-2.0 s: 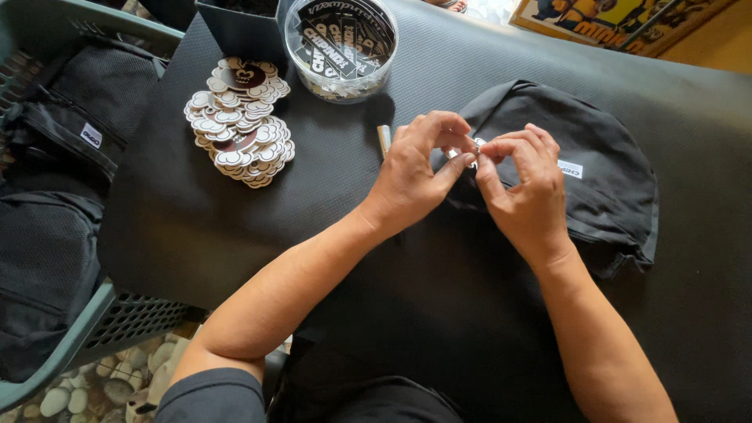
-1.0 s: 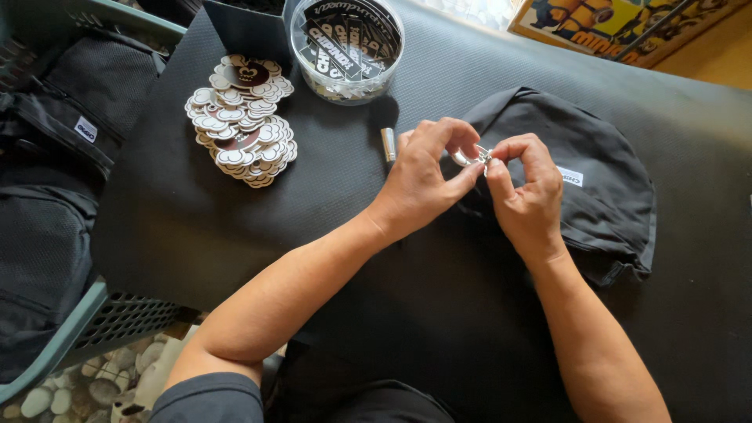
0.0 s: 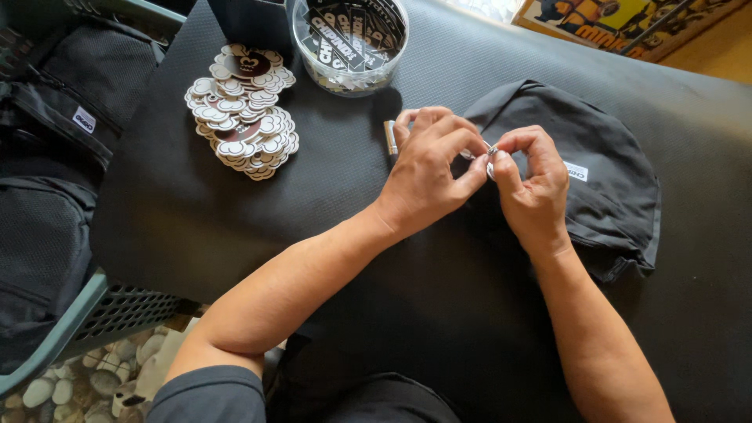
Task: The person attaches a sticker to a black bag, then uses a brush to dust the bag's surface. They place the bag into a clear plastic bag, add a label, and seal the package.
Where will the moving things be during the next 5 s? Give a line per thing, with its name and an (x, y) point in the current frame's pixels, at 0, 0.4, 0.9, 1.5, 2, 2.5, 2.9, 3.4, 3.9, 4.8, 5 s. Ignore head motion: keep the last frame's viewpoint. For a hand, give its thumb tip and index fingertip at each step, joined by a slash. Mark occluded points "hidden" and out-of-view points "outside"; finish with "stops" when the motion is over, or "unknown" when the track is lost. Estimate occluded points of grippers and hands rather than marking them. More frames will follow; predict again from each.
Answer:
bear-shaped maroon and white tag: (482, 159) (486, 162) (490, 166) (489, 169) (483, 161) (480, 161) (479, 161) (468, 148) (469, 152) (481, 155) (467, 158)
left hand: (489, 159)/(483, 156) (490, 158)/(486, 156) (496, 156)/(492, 156) (495, 152)/(495, 149) (499, 157)/(495, 149) (495, 156)/(491, 149) (496, 152)/(497, 147) (495, 144)/(494, 137) (495, 146)/(494, 140) (477, 139)/(473, 131) (457, 118)/(453, 118)
right hand: (499, 151)/(500, 150) (500, 149)/(500, 149) (505, 148)/(506, 150) (509, 148)/(511, 150) (509, 147)/(509, 149) (504, 148)/(506, 151) (506, 147)/(507, 149) (481, 164)/(488, 159) (479, 157)/(481, 161) (506, 156)/(495, 149) (489, 165)/(500, 154)

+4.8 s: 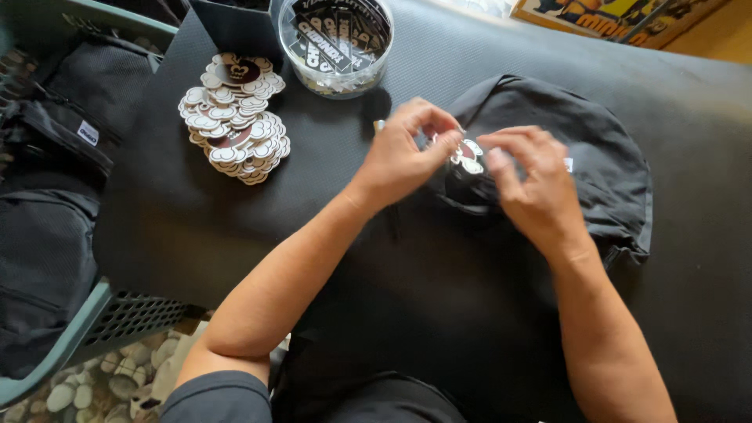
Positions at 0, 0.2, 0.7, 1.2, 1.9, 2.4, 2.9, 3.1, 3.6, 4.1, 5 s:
black fabric pouch bag: (570, 168) (570, 168) (570, 168) (570, 168) (570, 168) (570, 168) (570, 168) (541, 161) (548, 151) (546, 152) (570, 162)
bear-shaped maroon and white tag: (466, 153) (453, 156) (458, 159) (448, 133) (455, 144) stops
black makeup brush: (380, 127) (380, 127) (380, 127) (380, 127) (380, 127) (411, 192) (614, 84) (594, 127) (553, 161) (590, 105) (723, 212)
left hand: (461, 136)/(457, 129) (440, 117)/(437, 117) (446, 151)/(445, 125) (431, 126)/(422, 101) (369, 195)/(391, 170) (388, 186)/(394, 180) (474, 117)/(456, 96) (477, 121)/(450, 94) (468, 99)/(461, 105) (472, 97)/(462, 102) (478, 104)/(462, 105)
right hand: (492, 152)/(480, 146) (476, 162)/(488, 150) (462, 175)/(473, 139) (474, 163)/(484, 127) (481, 161)/(476, 128) (448, 214)/(434, 167) (636, 108)/(630, 96) (613, 126)/(615, 126) (550, 175)/(545, 163) (594, 129)/(591, 112) outside/(728, 222)

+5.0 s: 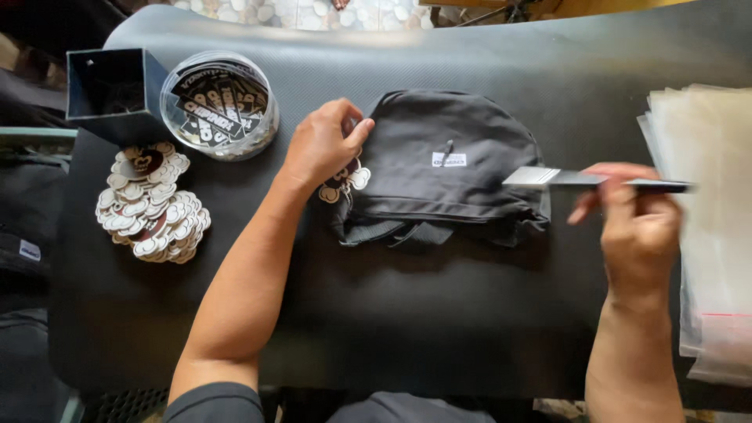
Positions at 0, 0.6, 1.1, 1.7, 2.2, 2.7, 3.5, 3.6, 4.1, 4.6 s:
black fabric pouch bag: (444, 167) (454, 164) (435, 168) (437, 168) (429, 168) (445, 169) (452, 168) (454, 174) (454, 201) (453, 202)
bear-shaped maroon and white tag: (343, 177) (343, 177) (343, 177) (343, 177) (343, 177) (343, 177) (369, 176) (371, 173) hidden hidden
black makeup brush: (576, 179) (616, 182) (478, 143) (410, 158) (475, 172) (603, 208) (563, 223) (596, 213) (602, 202) (609, 190)
left hand: (369, 124)/(358, 127) (447, 229)/(457, 197) (441, 266)/(445, 211) (384, 242)/(378, 191) (364, 242)/(363, 188) (351, 243)/(362, 185) (326, 212)/(359, 182) (327, 199)/(347, 168) (352, 142)/(343, 141) (376, 161)/(339, 145)
right hand: (611, 172)/(593, 180) (632, 182)/(629, 186) (483, 143)/(477, 143) (420, 157)/(414, 146) (497, 169)/(482, 174) (650, 191)/(618, 203) (565, 225)/(545, 191) (572, 208)/(570, 186) (560, 140)/(588, 165) (627, 148)/(625, 152)

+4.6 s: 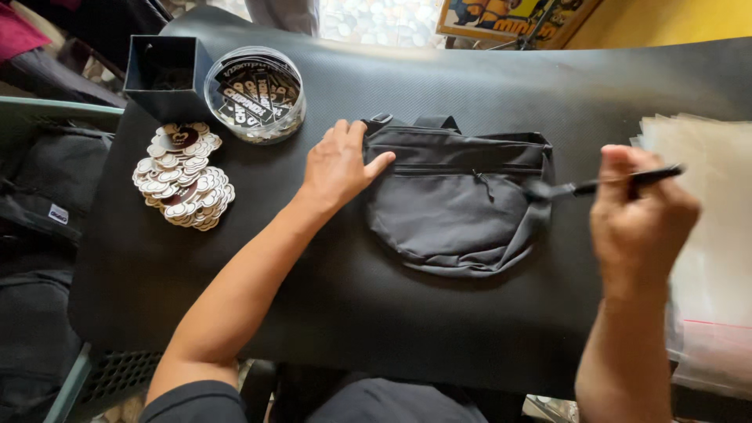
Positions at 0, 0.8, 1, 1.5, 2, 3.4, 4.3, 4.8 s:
black makeup brush: (597, 184) (605, 171) (558, 168) (547, 167) (539, 170) (639, 195) (549, 178) (520, 219)
left hand: (391, 157)/(358, 140) (387, 153)/(378, 131) (452, 178)/(457, 159) (471, 165)/(475, 162) (444, 166)/(445, 160) (509, 246)/(519, 244) (523, 261)/(531, 236) (408, 263)/(374, 207)
right hand: (613, 149)/(612, 154) (598, 187)/(589, 170) (537, 182)/(531, 177) (513, 197)/(518, 182) (514, 194)/(513, 178) (653, 191)/(648, 192) (541, 169)/(548, 173) (511, 221)/(506, 225)

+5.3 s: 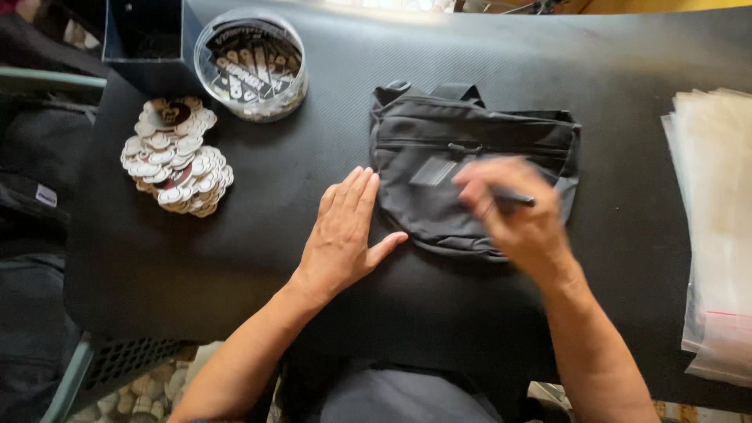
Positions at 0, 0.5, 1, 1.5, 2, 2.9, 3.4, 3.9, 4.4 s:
black fabric pouch bag: (470, 174) (472, 171) (470, 175) (469, 175) (470, 179) (489, 173) (498, 173) (529, 120) (494, 149)
bear-shaped maroon and white tag: hidden hidden hidden hidden hidden hidden hidden (427, 99) (408, 151)
black makeup brush: (464, 181) (457, 214) (536, 185) (457, 207) (596, 146) (614, 153) (641, 160) (703, 176) (666, 129)
left hand: (407, 238)/(376, 177) (406, 236)/(373, 176) (405, 238)/(375, 178) (379, 206)/(354, 161) (457, 126)/(450, 67) (468, 114)/(451, 108) (485, 115)/(473, 109) (519, 160)/(543, 144) (417, 214)/(414, 187)
right hand: (464, 187)/(460, 178) (454, 228)/(451, 234) (529, 207)/(525, 199) (462, 201)/(448, 203) (568, 148)/(585, 157) (588, 142)/(607, 135) (616, 140)/(642, 137) outside/(732, 140) (683, 141)/(687, 145)

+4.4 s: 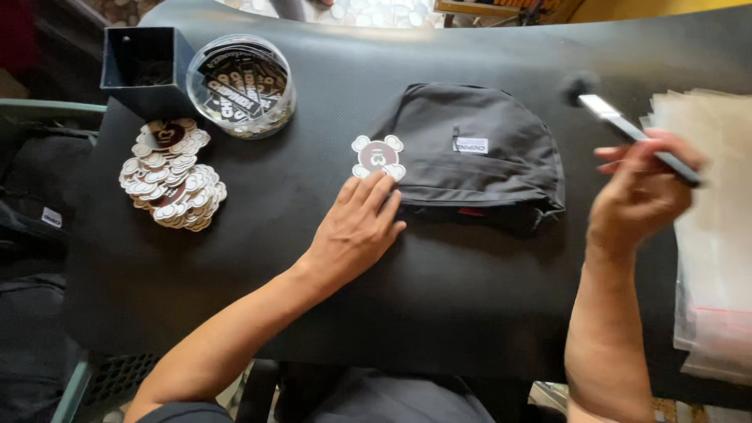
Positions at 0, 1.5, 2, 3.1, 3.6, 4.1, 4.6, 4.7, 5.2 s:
black fabric pouch bag: (470, 155) (460, 154) (456, 153) (451, 154) (461, 154) (461, 154) (462, 155) (460, 156) (484, 195)
bear-shaped maroon and white tag: (378, 157) (378, 157) (378, 157) (378, 157) (378, 157) (378, 157) (378, 157) (378, 157) (432, 140)
black makeup brush: (630, 129) (593, 165) (472, 98) (517, 102) (456, 157) (331, 166) (290, 153) (301, 155) (301, 155)
left hand: (401, 221)/(396, 195) (383, 220)/(384, 181) (392, 224)/(381, 176) (384, 213)/(356, 175) (376, 201)/(358, 160) (338, 182)/(326, 150) (305, 170)/(279, 137) (326, 170)/(299, 148) (384, 166)/(380, 129)
right hand: (645, 140)/(651, 144) (605, 168)/(605, 168) (482, 108)/(478, 91) (522, 109)/(523, 103) (458, 199)/(451, 188) (418, 219)/(408, 190) (547, 178)/(563, 159) (544, 182)/(558, 162) (522, 272)/(532, 257)

